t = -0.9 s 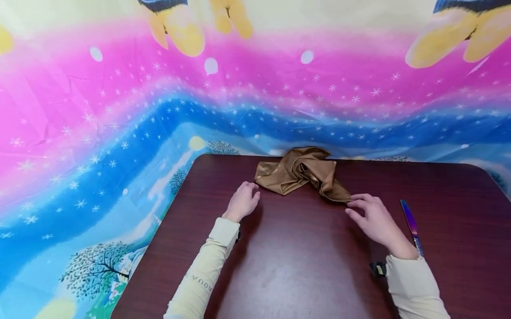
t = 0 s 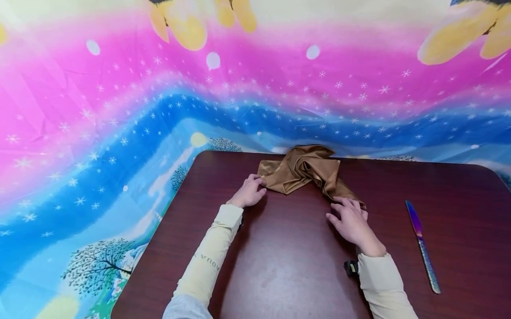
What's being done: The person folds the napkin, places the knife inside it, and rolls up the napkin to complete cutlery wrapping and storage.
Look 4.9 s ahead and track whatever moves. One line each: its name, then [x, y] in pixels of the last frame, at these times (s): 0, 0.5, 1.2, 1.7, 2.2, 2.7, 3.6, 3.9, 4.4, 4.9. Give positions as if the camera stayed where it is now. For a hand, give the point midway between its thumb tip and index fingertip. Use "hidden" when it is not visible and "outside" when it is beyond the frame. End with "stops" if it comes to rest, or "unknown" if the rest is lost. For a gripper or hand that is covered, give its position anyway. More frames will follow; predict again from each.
brown satin napkin: [307, 172] [307, 172] [317, 182] [314, 188] [315, 189] [319, 189] [312, 226] [312, 228] [312, 234] [313, 236]
left hand: [268, 187] [268, 184] [235, 147] [277, 204] [300, 210] [291, 198] [265, 219] [260, 224] [275, 211] [274, 190]
right hand: [332, 210] [332, 208] [396, 170] [356, 210] [346, 217] [360, 211] [377, 206] [369, 213] [345, 226] [359, 232]

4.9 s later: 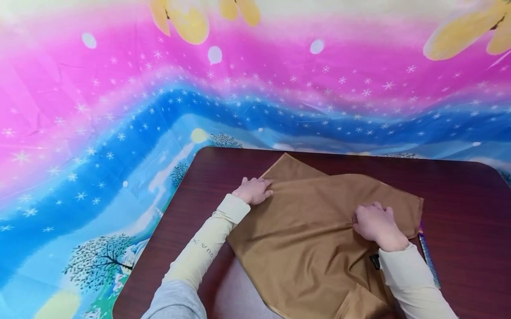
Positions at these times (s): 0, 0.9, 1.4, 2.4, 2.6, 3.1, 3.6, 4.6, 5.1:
left hand: [275, 187] [268, 183] [259, 190] [221, 248] [225, 243] [221, 238] [225, 241] [219, 265] [249, 237]
right hand: [361, 228] [353, 221] [348, 225] [384, 285] [388, 289] [405, 300] [402, 313] [367, 269] [364, 266]

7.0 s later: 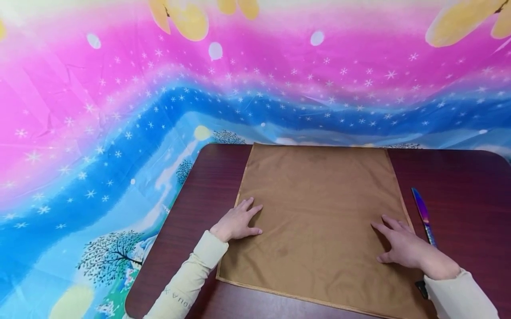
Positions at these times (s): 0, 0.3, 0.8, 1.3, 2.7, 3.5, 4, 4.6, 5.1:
left hand: [264, 219] [254, 223] [233, 232] [221, 257] [225, 275] [227, 274] [229, 265] [236, 254] [241, 248]
right hand: [378, 243] [376, 237] [361, 194] [350, 181] unknown

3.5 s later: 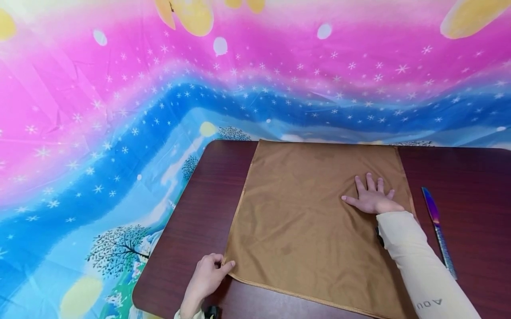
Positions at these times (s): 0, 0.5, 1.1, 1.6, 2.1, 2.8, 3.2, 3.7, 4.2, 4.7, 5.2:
brown satin napkin: [324, 220] [324, 219] [323, 218] [324, 219] [325, 219] [326, 219] [327, 218] [330, 217] [333, 217] stops
left hand: [230, 270] [233, 261] [239, 250] [245, 245] [252, 236] [266, 223] [278, 218] [293, 207] [307, 198] [313, 192] [316, 188]

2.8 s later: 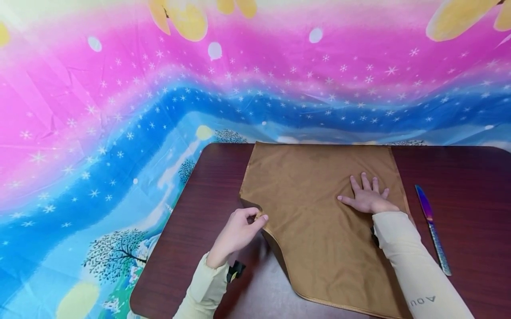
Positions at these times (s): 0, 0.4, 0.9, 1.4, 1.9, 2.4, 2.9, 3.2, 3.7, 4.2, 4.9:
brown satin napkin: [323, 219] [324, 218] [326, 218] [329, 217] [331, 217] [333, 218] [335, 218] [335, 217] [338, 212] [341, 210] [347, 206]
left hand: [262, 224] [274, 218] [289, 207] [302, 198] [309, 192] [311, 188] [314, 188] [317, 185] [304, 225] [299, 231] [308, 226]

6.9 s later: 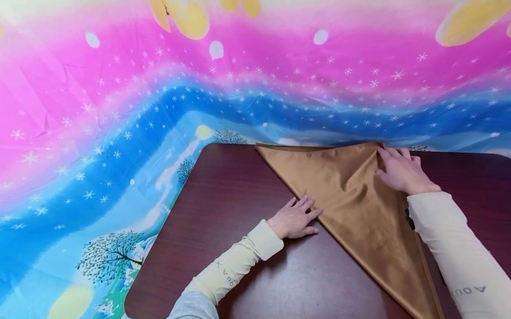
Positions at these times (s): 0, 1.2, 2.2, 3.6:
right hand: [381, 158] [389, 157] [384, 168] [379, 174]

